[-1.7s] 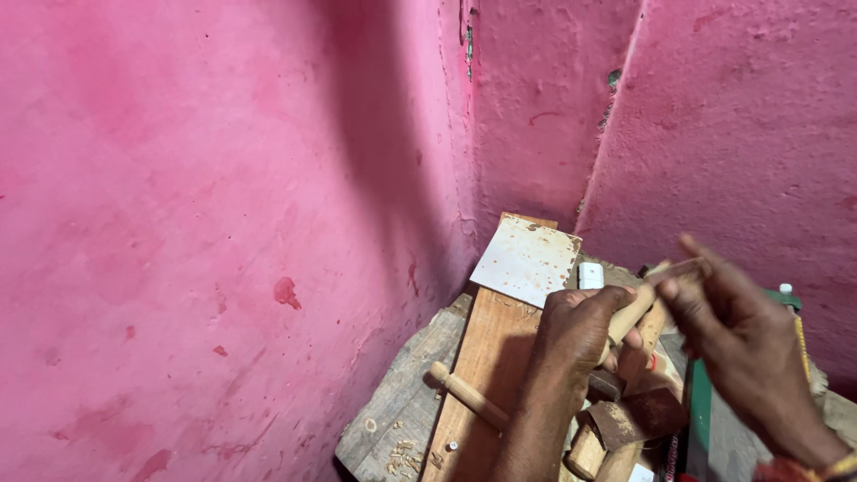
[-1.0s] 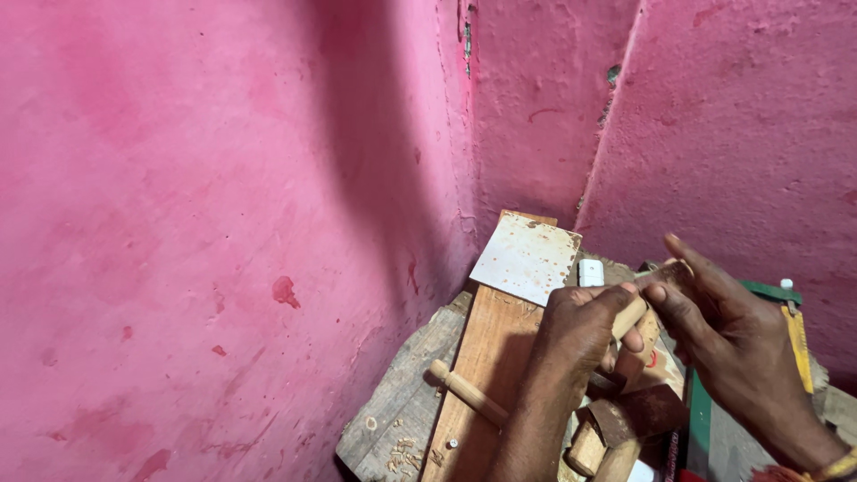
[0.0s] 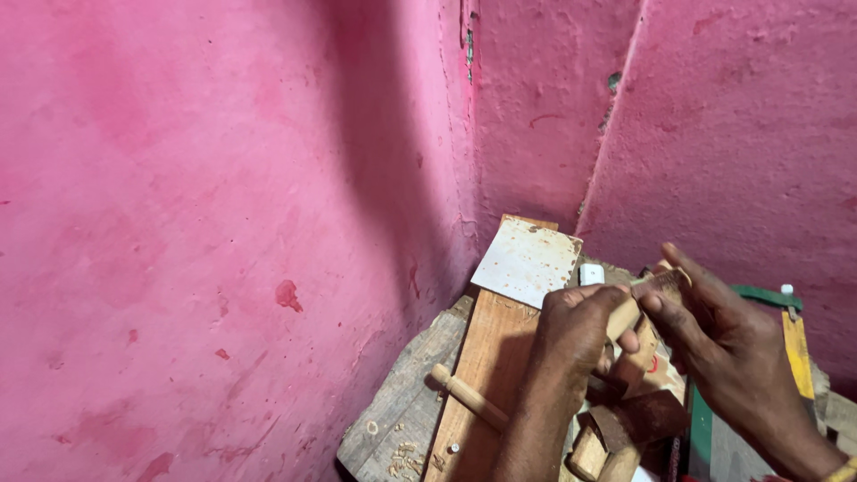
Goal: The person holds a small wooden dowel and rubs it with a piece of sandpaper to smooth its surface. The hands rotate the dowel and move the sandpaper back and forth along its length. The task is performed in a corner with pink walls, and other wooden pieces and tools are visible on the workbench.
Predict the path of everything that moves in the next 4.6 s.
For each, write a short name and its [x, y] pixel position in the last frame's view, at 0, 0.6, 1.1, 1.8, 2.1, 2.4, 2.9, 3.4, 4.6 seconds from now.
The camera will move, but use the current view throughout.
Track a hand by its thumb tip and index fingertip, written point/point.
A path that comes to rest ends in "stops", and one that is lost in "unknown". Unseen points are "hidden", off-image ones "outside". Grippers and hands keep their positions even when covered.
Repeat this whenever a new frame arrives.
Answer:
small folded brown sandpaper: [662, 284] [680, 272] [673, 266] [680, 266] [666, 270] [656, 279] [684, 265] [657, 283] [681, 269]
right hand: [661, 311]/[671, 250] [674, 294]/[692, 249] [671, 295]/[686, 249] [679, 289]/[691, 244] [665, 298]/[682, 251] [656, 311]/[672, 257] [681, 287]/[703, 243] [657, 313]/[679, 262] [679, 295]/[699, 250]

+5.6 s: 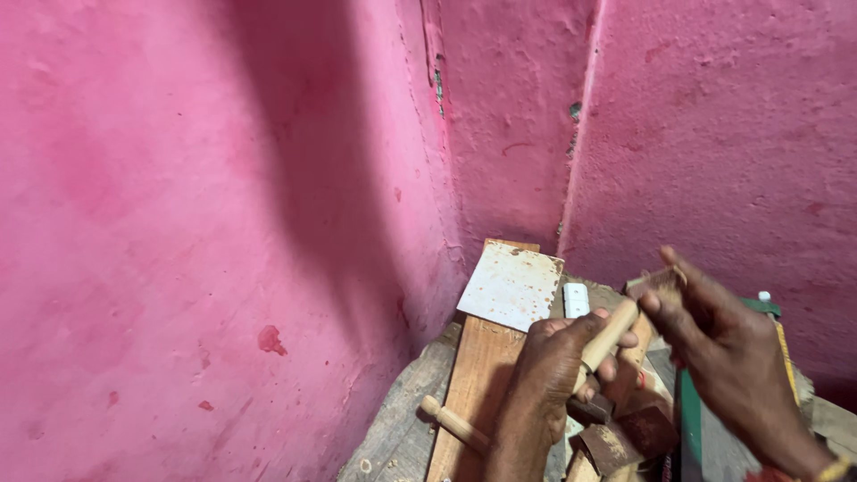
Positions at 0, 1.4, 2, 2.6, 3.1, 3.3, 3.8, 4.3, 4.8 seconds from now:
small folded brown sandpaper: [655, 283] [651, 293] [663, 282] [644, 285] [645, 297] [651, 281] [635, 305] [651, 281] [648, 295]
left hand: [599, 314]/[623, 332] [603, 313]/[618, 314] [603, 312]/[619, 318] [597, 312]/[612, 308] [594, 319]/[611, 317] [593, 316]/[608, 317] [595, 316]/[611, 325] [592, 319]/[610, 328] [596, 322]/[615, 301]
right hand: [652, 309]/[671, 259] [650, 317]/[661, 272] [662, 305]/[675, 259] [646, 318]/[657, 271] [649, 326]/[660, 273] [652, 310]/[666, 268] [644, 328]/[652, 273] [650, 309]/[662, 267] [649, 317]/[656, 270]

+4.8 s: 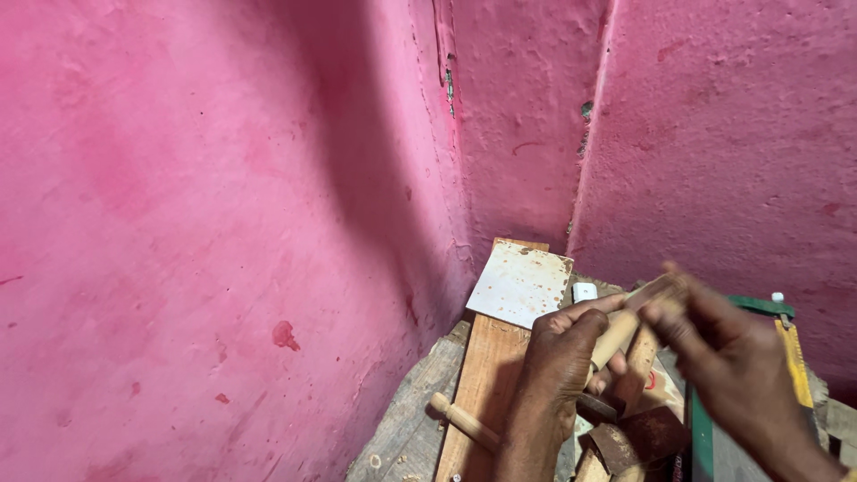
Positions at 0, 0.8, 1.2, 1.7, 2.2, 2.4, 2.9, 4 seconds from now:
small folded brown sandpaper: [655, 292] [638, 302] [652, 282] [662, 291] [645, 288] [660, 292] [640, 291] [656, 277]
left hand: [602, 319]/[621, 298] [600, 315]/[619, 300] [598, 318]/[623, 308] [603, 312]/[623, 313] [600, 315]/[618, 315] [602, 319]/[619, 322] [598, 319]/[620, 314] [593, 318]/[610, 315]
right hand: [656, 314]/[662, 267] [639, 333]/[657, 287] [650, 310]/[662, 264] [659, 314]/[671, 269] [646, 319]/[662, 269] [658, 319]/[668, 268] [639, 317]/[660, 270] [656, 301]/[671, 259]

